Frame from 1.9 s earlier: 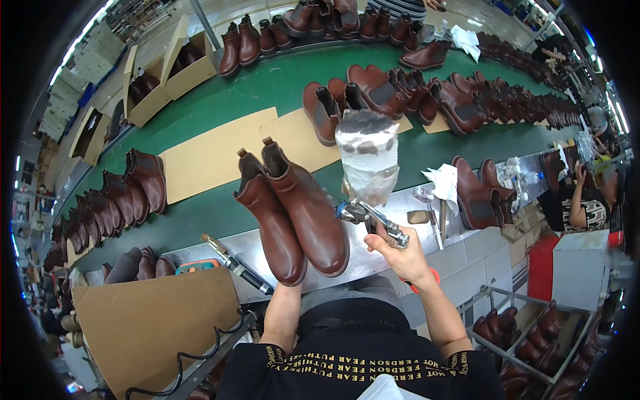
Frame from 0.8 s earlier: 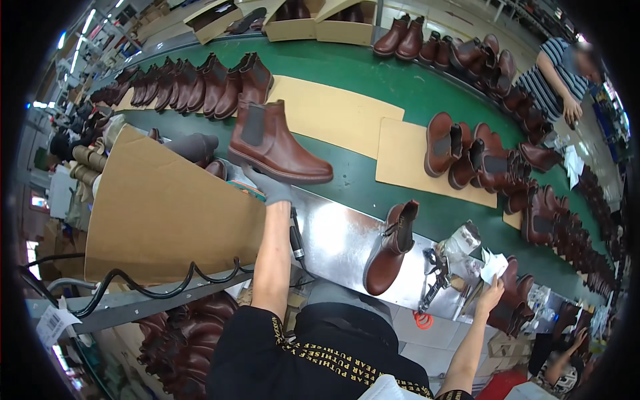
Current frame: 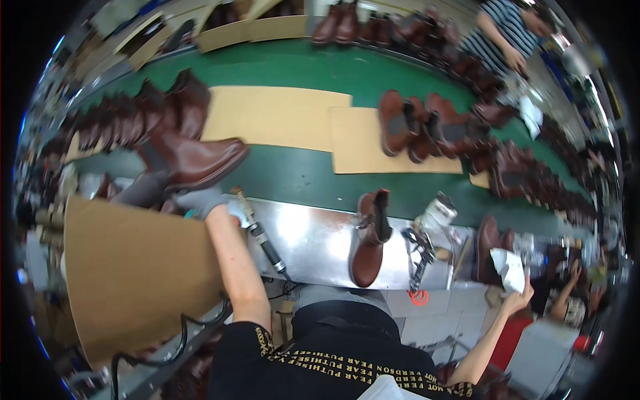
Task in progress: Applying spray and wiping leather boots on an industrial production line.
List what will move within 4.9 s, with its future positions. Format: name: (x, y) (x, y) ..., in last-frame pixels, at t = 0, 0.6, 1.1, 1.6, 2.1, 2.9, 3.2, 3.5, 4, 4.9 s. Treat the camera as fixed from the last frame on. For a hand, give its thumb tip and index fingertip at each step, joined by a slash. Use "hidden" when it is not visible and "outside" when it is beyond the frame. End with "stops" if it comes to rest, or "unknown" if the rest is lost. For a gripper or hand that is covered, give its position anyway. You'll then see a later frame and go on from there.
brown leather ankle boot: (190, 160) (229, 150) (436, 198) (427, 198) (266, 211) (237, 218) (233, 204) (267, 214) (305, 244) (312, 256)
brown leather ankle boot: (370, 238) (370, 238) (370, 238) (370, 238) (370, 238) (370, 238) (318, 219) (350, 229) (380, 245) (384, 234)
white cloth: (509, 269) (494, 307) (499, 274) (504, 273) (504, 285) (518, 276) (316, 271) (363, 267) (405, 278) (349, 277)
left hand: (173, 183)/(177, 166) (219, 155)/(213, 142) (389, 218)/(398, 206) (397, 239)/(398, 209) (283, 237)/(280, 219) (260, 251)/(247, 230) (257, 240)/(242, 218) (287, 249)/(276, 237) (275, 296)/(277, 285) (319, 272)/(316, 256)
right hand: (521, 286)/(526, 273) (519, 303)/(519, 297) (514, 269)/(515, 262) (525, 271)/(524, 268) (517, 281)/(525, 274) (519, 263)/(522, 252) (303, 263)/(299, 258) (343, 250)/(344, 246) (410, 261)/(396, 252) (344, 270)/(345, 262)

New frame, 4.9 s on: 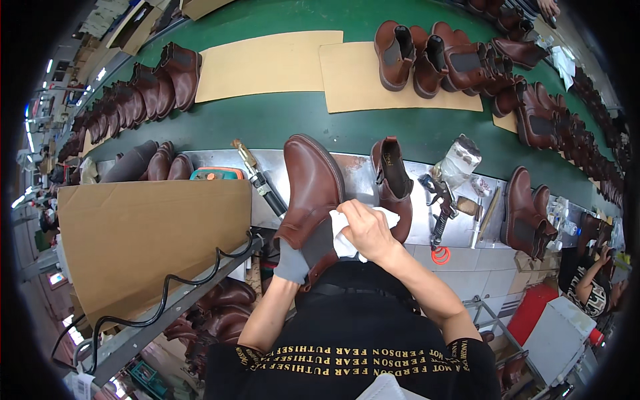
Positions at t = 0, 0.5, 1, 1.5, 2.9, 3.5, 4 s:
brown leather ankle boot: (312, 205) (315, 208) (321, 204) (322, 203) (316, 193) (289, 158) (287, 160)
spray gun with wrapped cup: (447, 186) (447, 186) (447, 186) (447, 186) (447, 186) (444, 182) (388, 198)
white cloth: (352, 230) (358, 233) (358, 238) (361, 235) (368, 233) (502, 210) (502, 210)
left hand: (319, 223)/(318, 205) (332, 242)/(327, 214) (329, 226)/(330, 210) (333, 224)/(332, 205) (297, 217)/(311, 201) (260, 179)/(276, 161) (274, 180)/(292, 166)
right hand: (347, 221)/(346, 212) (350, 224)/(348, 216) (359, 221)/(358, 177) (362, 224)/(350, 173) (380, 208)/(392, 157) (425, 212)/(433, 206) (388, 258)/(396, 227)

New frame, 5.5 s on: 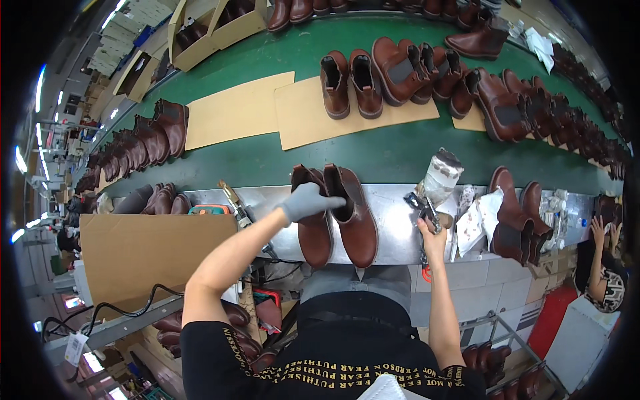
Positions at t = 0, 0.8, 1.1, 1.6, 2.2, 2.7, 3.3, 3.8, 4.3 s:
brown leather ankle boot: (313, 225) (209, 129) (206, 115) stops
brown leather ankle boot: (353, 216) (231, 121) (233, 111) (223, 116) stops
brown leather ankle boot: (335, 85) (335, 85) (335, 85) (305, 198) (359, 223) (321, 179) (315, 222) (326, 215) (325, 207)
brown leather ankle boot: (366, 84) (366, 84) (366, 84) (323, 178) (381, 198) (335, 210) (377, 222) (364, 220) (360, 212)
left hand: (335, 206)/(322, 205) (213, 110)/(212, 103) (218, 86)/(211, 80) (282, 190)/(305, 189) (279, 186)/(319, 193) (296, 198)/(330, 201) (298, 210)/(321, 209) (340, 192)/(314, 166) (322, 168)/(322, 157)
right hand: (419, 220)/(423, 221) (418, 220)/(441, 198) (335, 119)/(342, 84) (309, 234)/(319, 228) (383, 200)/(362, 202) (370, 204)/(366, 194) (389, 203)/(367, 204) (351, 197)/(383, 178) (354, 193)/(395, 169)

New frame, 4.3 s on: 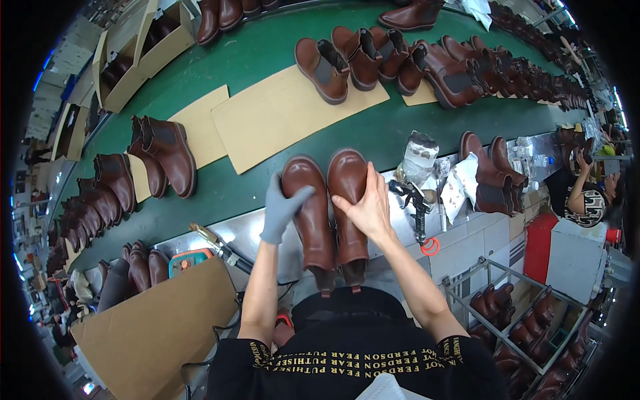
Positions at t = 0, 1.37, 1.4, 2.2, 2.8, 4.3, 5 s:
spray gun with wrapped cup: (414, 182) (377, 172) (387, 173) (401, 193) (389, 168) (400, 177) (363, 163)
left hand: (298, 183)/(292, 171) (317, 176)/(328, 169) (316, 176)/(328, 169) (314, 185)/(324, 178) (314, 181)/(323, 174) (309, 174)/(317, 167) (312, 179)/(320, 171)
right hand: (339, 200)/(373, 163) (361, 229)/(367, 208) (365, 233)/(371, 210) (372, 234)/(376, 218) (385, 220)/(395, 199) (389, 213)/(391, 205) (345, 203)/(352, 186)

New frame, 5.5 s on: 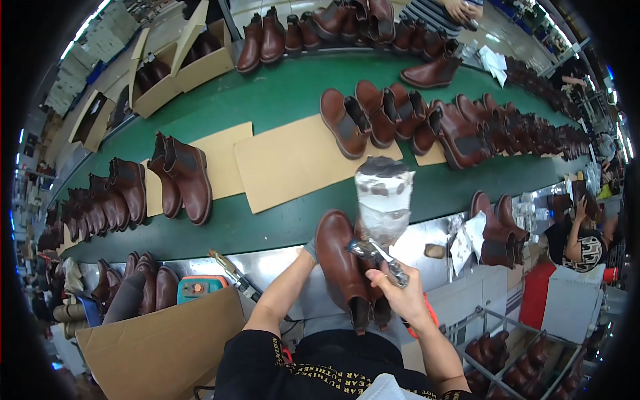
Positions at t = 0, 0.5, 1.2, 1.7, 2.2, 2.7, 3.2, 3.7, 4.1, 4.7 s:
spray gun with wrapped cup: (380, 235) (426, 229) (414, 231) (415, 234) (456, 254) (455, 288) (454, 281) (411, 232) stops
brown leather ankle boot: (340, 265) (351, 261) (335, 258) (347, 269) (351, 263) (348, 261) (339, 264) (317, 257) (321, 248) (340, 227)
brown leather ankle boot: (376, 288) (384, 255) (367, 251) (382, 259) (385, 251) (382, 249) (374, 255) (352, 261) (355, 262) (302, 248)
left hand: (341, 229)/(348, 221) (336, 216)/(342, 214) (317, 273)/(327, 269) (330, 290)/(361, 260) (346, 281)/(368, 250) (334, 281)/(363, 248) (328, 287)/(351, 260) (296, 275)/(319, 258) (289, 252)/(305, 248) (313, 213)/(326, 201)
right hand: (372, 270)/(376, 266) (411, 250)/(415, 255) (383, 260)/(379, 255) (401, 270)/(414, 260) (437, 290)/(435, 284) (443, 328)/(448, 306) (435, 314)/(438, 300) (403, 258)/(411, 252) (353, 282)/(341, 273) (324, 241)/(333, 237)

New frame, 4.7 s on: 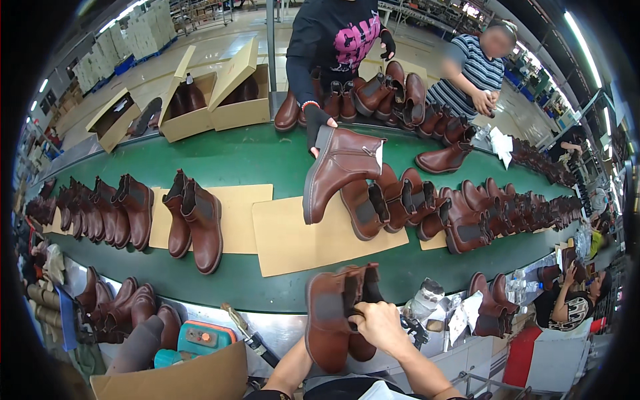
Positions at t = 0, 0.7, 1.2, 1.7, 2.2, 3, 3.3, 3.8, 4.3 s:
spray gun with wrapped cup: (420, 312) (419, 318) (413, 311) (386, 286) (378, 286) (359, 288) (355, 297) (351, 291) (363, 299)
brown leather ankle boot: (365, 305) (350, 307) (320, 295) (320, 287) (318, 280) (319, 258) (316, 249) (307, 229) (323, 252)
brown leather ankle boot: (327, 320) (317, 316) (291, 313) (290, 307) (291, 302) (297, 290) (297, 289) (298, 280) (295, 286)
left hand: (339, 288)/(351, 278) (332, 295)/(345, 281) (296, 306)/(309, 293) (292, 304)/(306, 290) (293, 297)/(306, 283) (299, 287)/(313, 274) (300, 285)/(315, 273) (296, 275)/(312, 263) (290, 278)/(306, 266)
right hand: (353, 317)/(360, 314) (410, 343)/(415, 338) (401, 339)/(402, 340) (369, 325)/(375, 308) (359, 325)/(365, 304) (346, 333)/(351, 311) (346, 340)/(350, 318) (344, 338)/(351, 316) (350, 348)/(352, 325)

